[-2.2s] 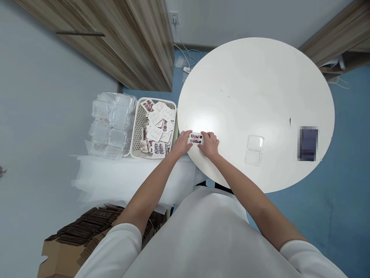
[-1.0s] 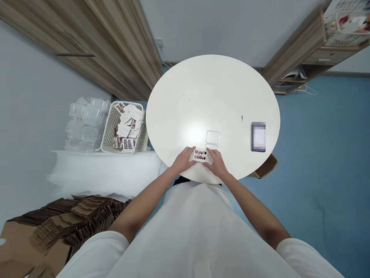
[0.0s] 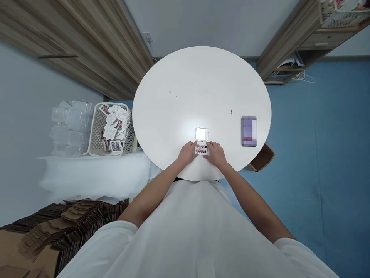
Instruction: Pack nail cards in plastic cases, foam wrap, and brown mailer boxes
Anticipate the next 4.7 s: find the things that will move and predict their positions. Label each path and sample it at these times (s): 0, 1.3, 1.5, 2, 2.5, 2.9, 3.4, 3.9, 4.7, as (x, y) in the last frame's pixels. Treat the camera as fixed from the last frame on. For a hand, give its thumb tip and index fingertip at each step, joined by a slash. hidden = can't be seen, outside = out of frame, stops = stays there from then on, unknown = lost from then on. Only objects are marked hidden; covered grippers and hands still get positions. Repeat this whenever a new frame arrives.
white card of press-on nails: (201, 148) (199, 153) (200, 157) (200, 159) (200, 155) (202, 156) (207, 155) (179, 151) (147, 130)
clear hinged plastic case: (201, 144) (199, 149) (200, 152) (200, 155) (201, 154) (202, 155) (206, 155) (179, 151) (148, 130)
left hand: (196, 155)/(198, 143) (193, 153)/(193, 150) (191, 157)/(192, 153) (191, 156)/(192, 152) (191, 153)/(192, 149) (198, 158)/(201, 160) (202, 161)/(198, 148) (179, 162)/(169, 144) (149, 141)/(144, 130)
right hand: (205, 156)/(205, 143) (209, 155)/(208, 145) (214, 150)/(208, 146) (212, 146)/(202, 142) (214, 153)/(209, 142) (211, 157)/(208, 150) (213, 156)/(215, 142) (188, 162)/(186, 138) (154, 138)/(153, 124)

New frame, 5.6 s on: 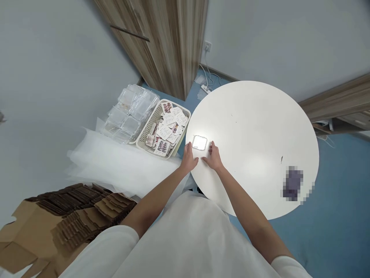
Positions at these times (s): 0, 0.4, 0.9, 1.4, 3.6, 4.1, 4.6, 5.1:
white foam wrap sheet: (124, 164) (124, 164) (124, 164) (129, 169) (245, 162) (245, 155) (244, 158) (244, 158)
left hand: (198, 158)/(191, 142) (197, 180)/(192, 168) (159, 185)/(151, 177) (149, 179)/(149, 175) (234, 180)/(228, 172) (231, 182)/(232, 171) (228, 182)/(228, 170) (194, 146)/(190, 136)
right hand: (202, 158)/(212, 141) (210, 179)/(208, 168) (166, 186)/(163, 172) (154, 183)/(148, 175) unknown

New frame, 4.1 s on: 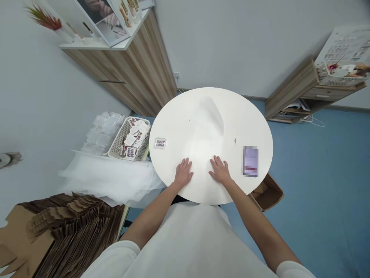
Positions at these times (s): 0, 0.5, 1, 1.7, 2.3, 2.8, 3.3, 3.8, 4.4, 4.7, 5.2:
white card of press-on nails: (160, 143) (160, 143) (160, 144) (180, 154) (201, 167) (200, 168) (200, 168) (200, 168) hidden hidden hidden
clear hinged plastic case: (160, 143) (160, 143) (160, 144) (179, 154) (201, 168) (200, 169) (200, 169) (200, 169) (199, 173) (199, 174) (196, 185)
white foam wrap sheet: (204, 147) (205, 150) (205, 150) (205, 150) (205, 150) (205, 150) (203, 152) (203, 149) (202, 147) (202, 147) (202, 155)
left hand: (192, 173)/(192, 162) (188, 173)/(187, 162) (157, 148)/(154, 141) (176, 159)/(176, 149) (195, 173)/(197, 163) (191, 193)/(193, 182) (188, 181)/(191, 182) (187, 175)/(188, 172) (189, 171)/(195, 167) (194, 180)/(197, 173) (192, 190)/(195, 183)
right hand: (211, 172)/(210, 161) (203, 165)/(205, 155) (166, 156)/(166, 147) (183, 162)/(182, 154) (208, 176)/(204, 168) (205, 193)/(204, 189) (205, 191)/(207, 182) (214, 178)/(216, 183) (211, 174)/(207, 170) (205, 181)/(203, 175) (200, 191)/(200, 185)

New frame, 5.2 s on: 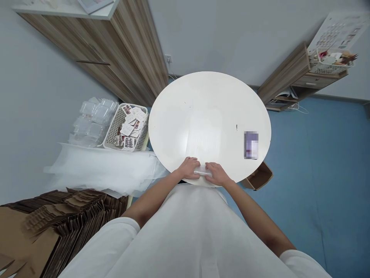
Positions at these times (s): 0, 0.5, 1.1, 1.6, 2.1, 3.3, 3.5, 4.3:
clear hinged plastic case: (202, 170) (201, 159) (203, 157) (202, 165) (200, 156) (202, 166) (203, 160) (203, 155)
left hand: (199, 175)/(200, 169) (195, 158)/(194, 157) (194, 153)/(188, 145) (198, 171)/(201, 161) (194, 156)/(192, 155) (198, 172)/(201, 164) (199, 161)/(198, 157) (192, 152)/(188, 145)
right hand: (206, 175)/(205, 170) (208, 157)/(208, 156) (215, 160)/(218, 152) (205, 172)/(204, 164) (207, 152)/(208, 154) (204, 173)/(205, 166) (207, 161)/(207, 162) (214, 157)/(218, 149)

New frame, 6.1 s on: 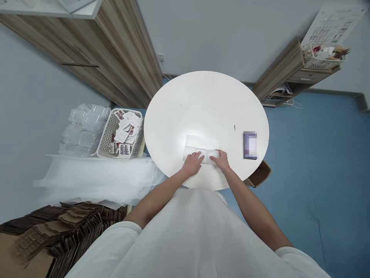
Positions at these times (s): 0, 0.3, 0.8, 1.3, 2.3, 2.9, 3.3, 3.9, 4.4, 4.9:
clear hinged plastic case: (203, 155) (203, 156) (203, 157) (202, 157) (198, 157) (198, 158) (198, 159) (198, 158) (199, 161) (198, 153)
white foam wrap sheet: (201, 150) (200, 150) (200, 151) (199, 151) (198, 151) (198, 152) (198, 152) (198, 153) (198, 159) (198, 153)
left hand: (200, 166)/(205, 158) (199, 167)/(205, 158) (201, 170)/(208, 160) (200, 171)/(206, 163) (194, 159)/(191, 158) (198, 163)/(200, 160) (198, 163)/(201, 155) (198, 163)/(199, 155) (198, 172)/(199, 161) (194, 155)/(190, 151)
right hand: (211, 157)/(214, 151) (212, 157)/(219, 150) (210, 158)/(212, 157) (209, 162)/(208, 152) (203, 162)/(203, 151) (201, 156)/(200, 152) (203, 158)/(203, 150) (203, 164)/(197, 155) (202, 167)/(202, 165) (202, 156)/(204, 148)

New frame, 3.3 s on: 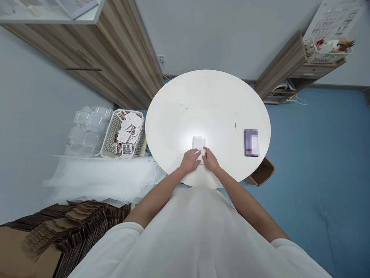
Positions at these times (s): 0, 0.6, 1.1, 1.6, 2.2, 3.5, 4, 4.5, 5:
clear hinged plastic case: (199, 157) (199, 156) (200, 159) (199, 152) (199, 152) (157, 133) stops
white foam wrap sheet: (199, 151) (199, 151) (199, 157) (199, 152) (199, 152) (157, 133) stops
left hand: (200, 161)/(203, 153) (200, 161)/(200, 153) (200, 170)/(201, 159) (196, 154)/(191, 149) (195, 156)/(192, 152) (156, 144)/(153, 136) (158, 148)/(153, 140) (170, 183)/(168, 176) (74, 260)/(68, 252)
right hand: (205, 156)/(204, 148) (204, 162)/(198, 153) (203, 165)/(204, 163) (204, 154)/(206, 146) (204, 161)/(203, 153) (160, 143)/(162, 135) (166, 150)/(169, 140) (177, 171)/(175, 168) (106, 228)/(95, 216)

